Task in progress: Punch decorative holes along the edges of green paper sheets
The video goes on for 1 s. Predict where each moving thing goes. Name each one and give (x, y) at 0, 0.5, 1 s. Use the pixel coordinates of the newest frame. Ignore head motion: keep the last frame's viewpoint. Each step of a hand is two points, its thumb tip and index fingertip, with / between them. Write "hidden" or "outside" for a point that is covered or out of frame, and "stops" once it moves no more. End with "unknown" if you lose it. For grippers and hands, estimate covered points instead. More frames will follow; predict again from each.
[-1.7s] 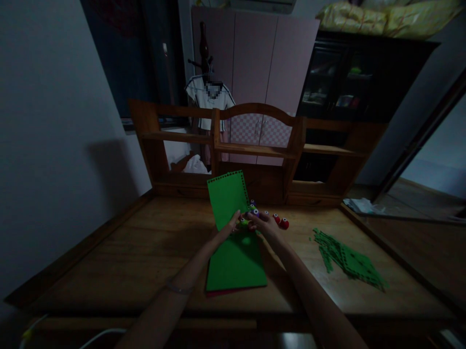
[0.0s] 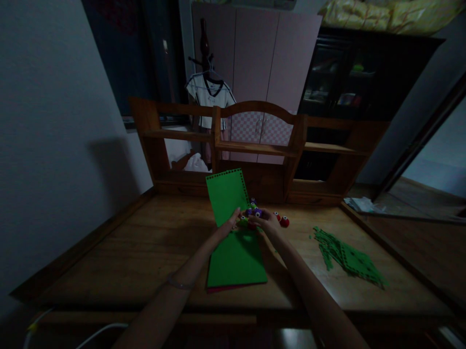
left hand: (241, 209)/(244, 218) (242, 209)/(252, 215) (242, 209)/(253, 215)

